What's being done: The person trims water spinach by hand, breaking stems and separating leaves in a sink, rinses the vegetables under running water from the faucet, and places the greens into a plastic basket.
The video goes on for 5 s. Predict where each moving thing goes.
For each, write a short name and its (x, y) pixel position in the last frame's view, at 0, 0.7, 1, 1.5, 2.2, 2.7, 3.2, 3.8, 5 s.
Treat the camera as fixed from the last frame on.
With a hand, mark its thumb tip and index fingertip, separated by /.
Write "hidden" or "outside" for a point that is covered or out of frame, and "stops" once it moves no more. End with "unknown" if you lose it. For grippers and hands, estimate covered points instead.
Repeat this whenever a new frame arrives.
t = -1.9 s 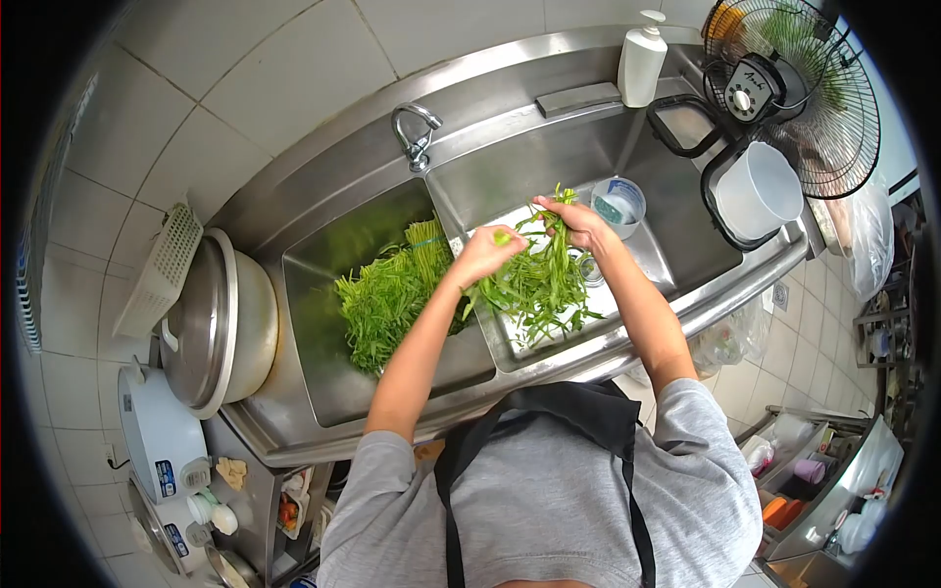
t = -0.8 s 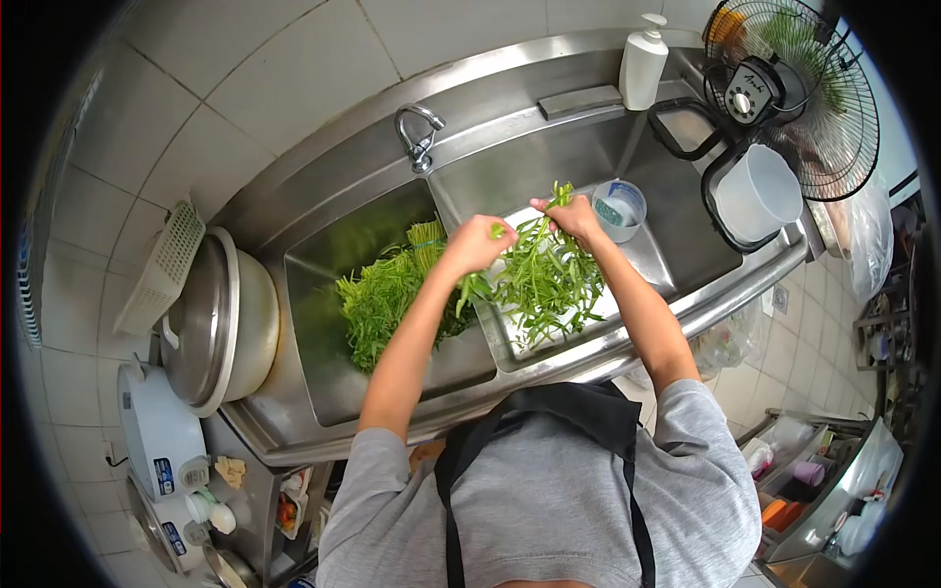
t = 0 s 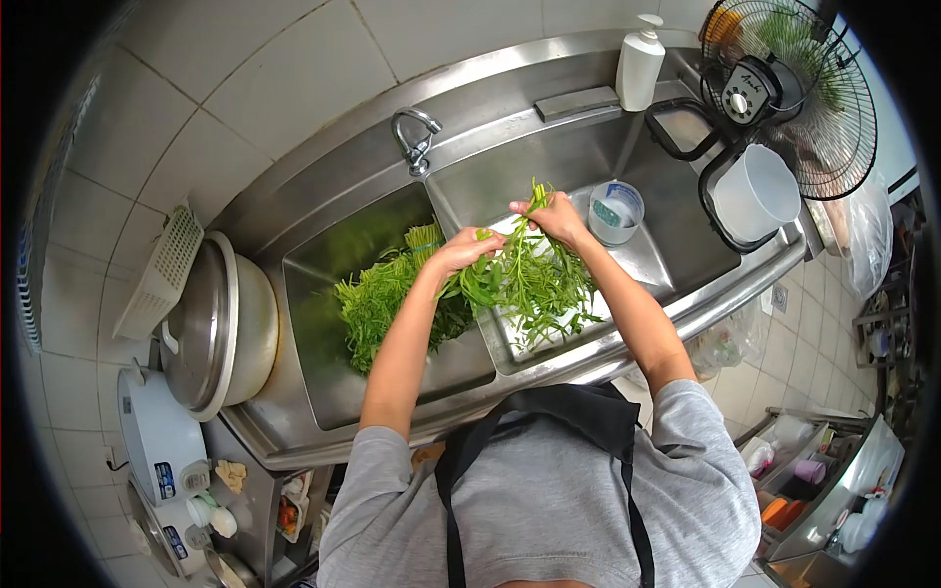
left hand: (502, 242)/(505, 246) (496, 225)/(496, 236) (470, 218)/(474, 229) (494, 236)/(489, 238) (504, 230)/(516, 239) (478, 219)/(487, 230) (531, 258)/(522, 260) (515, 242)/(512, 252) (458, 209)/(467, 214)
right hand: (513, 208)/(534, 222) (508, 214)/(518, 218) (522, 200)/(529, 206) (538, 196)/(543, 205) (523, 204)/(528, 214) (513, 202)/(520, 210) (533, 200)/(528, 208) (540, 185)/(539, 208) (539, 184)/(551, 207)

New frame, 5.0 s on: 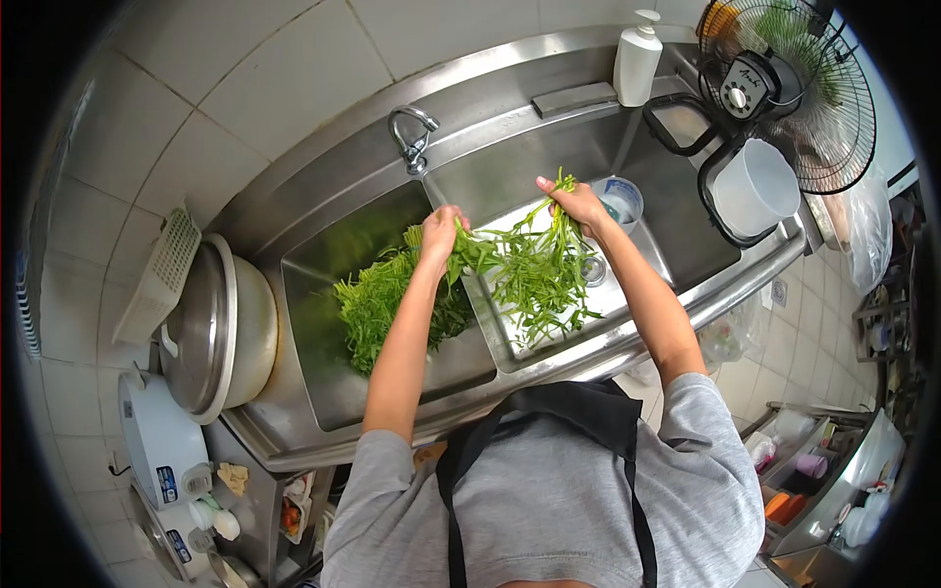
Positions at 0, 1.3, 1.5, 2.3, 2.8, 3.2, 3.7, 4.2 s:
bunch of water spinach: (507, 247) (515, 259) (519, 261) (499, 262) (513, 259) (493, 266) (516, 269) (498, 270)
left hand: (457, 207)/(465, 212) (518, 226)/(510, 227) (525, 231)/(514, 232) (503, 232)/(495, 234) (510, 238)/(505, 235) (474, 223)/(480, 226) (526, 251)/(516, 250) (510, 239)/(509, 247)
right hand: (538, 181)/(550, 204) (533, 210)/(543, 219) (532, 209)/(541, 219) (527, 218)/(537, 222) (523, 217)/(533, 224) (551, 192)/(558, 207) (541, 190)/(546, 202) (529, 189)/(542, 194)

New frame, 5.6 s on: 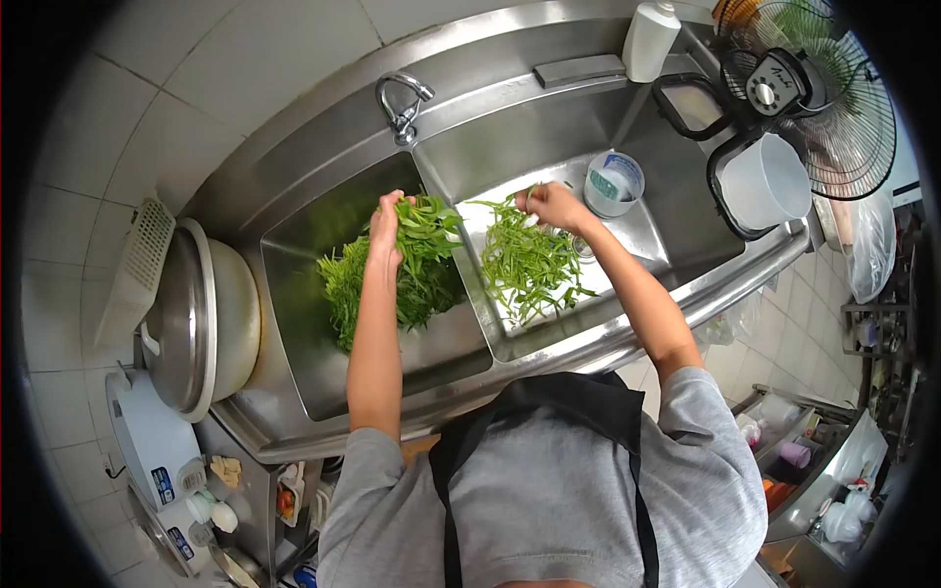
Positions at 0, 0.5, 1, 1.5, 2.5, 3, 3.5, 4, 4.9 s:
bunch of water spinach: (425, 231) (445, 212) (483, 185) (497, 170) (483, 190) (493, 191) (499, 185) (492, 191) (466, 187)
left hand: (396, 189)/(409, 197) (432, 166)/(438, 167) (483, 153)/(482, 150) (500, 136)/(499, 132) (472, 172)/(480, 168) (487, 153)/(486, 152) (501, 170)/(499, 164) (490, 167)/(485, 159) (449, 165)/(445, 157)
right hand: (517, 203)/(520, 204) (453, 104)/(438, 87) (456, 131)/(444, 116) (511, 126)/(522, 119) (486, 170)/(480, 166) (488, 163)/(486, 156) (498, 180)/(490, 176) (494, 183)/(484, 184) (420, 89)/(419, 89)

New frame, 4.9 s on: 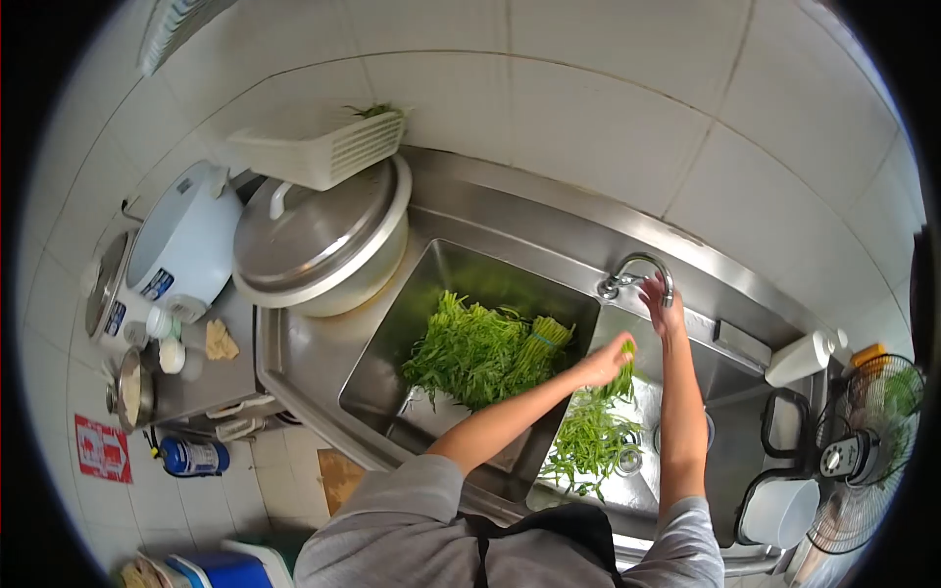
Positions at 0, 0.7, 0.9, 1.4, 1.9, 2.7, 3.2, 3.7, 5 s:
bunch of water spinach: (619, 373) (379, 83) (364, 125) (369, 116) stops
left hand: (629, 355)/(630, 345) (420, 261)/(440, 264) (396, 283)/(415, 284) (429, 293)/(437, 293) (433, 331)/(433, 330) (463, 329)/(446, 320) (441, 312)/(429, 314) (437, 294)/(441, 313) (443, 306)/(439, 301)
right hand: (656, 278)/(652, 273) (362, 95)/(351, 77) (331, 133)/(335, 123) (367, 95)/(386, 82) (492, 314)/(493, 319) (470, 354)/(475, 345) (460, 356)/(468, 342) (422, 337)/(456, 312) (464, 310)/(485, 311)

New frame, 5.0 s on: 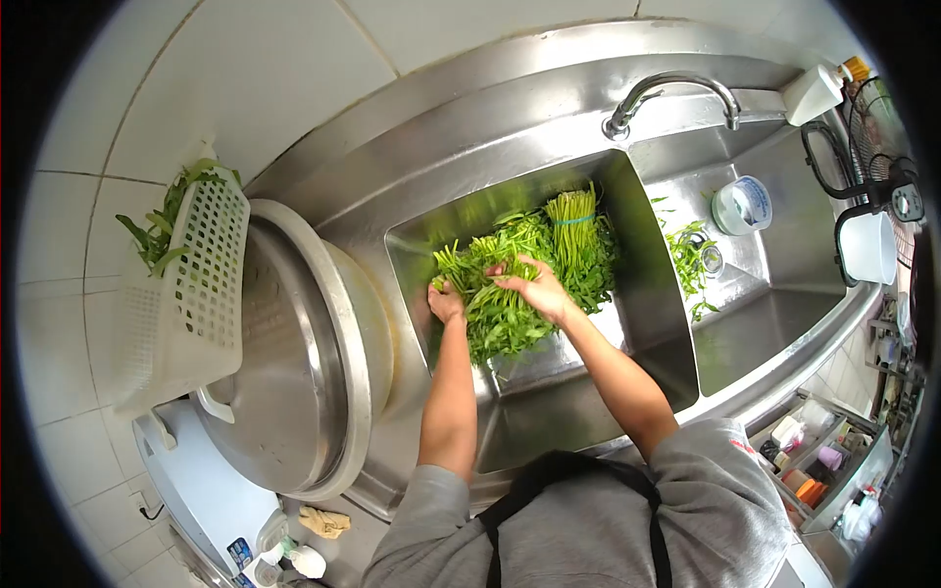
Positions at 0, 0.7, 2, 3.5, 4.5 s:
bunch of water spinach: (485, 285) (689, 260) (779, 272) (772, 276) (782, 250)
left hand: (450, 279)/(440, 277) (702, 264)/(697, 234) (767, 250)/(761, 258) (751, 238)/(742, 230) (740, 198)/(733, 200)
right hand: (498, 283)/(510, 257) (700, 201)/(688, 195) (776, 248)/(772, 221) (788, 249)/(777, 237) (817, 230)/(814, 220)

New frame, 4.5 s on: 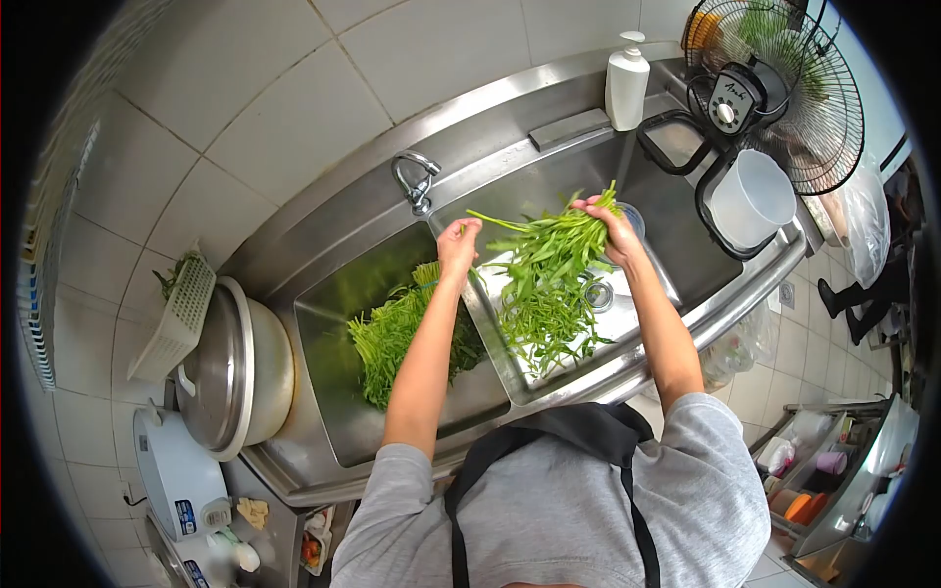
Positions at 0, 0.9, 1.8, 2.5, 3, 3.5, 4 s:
bunch of water spinach: (566, 247) (554, 262) (558, 267) (549, 274) (561, 282) (553, 281) (585, 266)
left hand: (477, 220)/(479, 224) (517, 228)/(510, 231) (516, 263)/(519, 268) (492, 252)/(495, 261) (494, 252)/(497, 250) (510, 249)/(511, 251) (477, 236)/(486, 245)
right hand: (591, 209)/(589, 202) (532, 221)/(536, 224) (538, 223)/(541, 226) (531, 229)/(537, 230) (562, 254)/(539, 236) (548, 251)/(539, 243) (564, 231)/(563, 229)

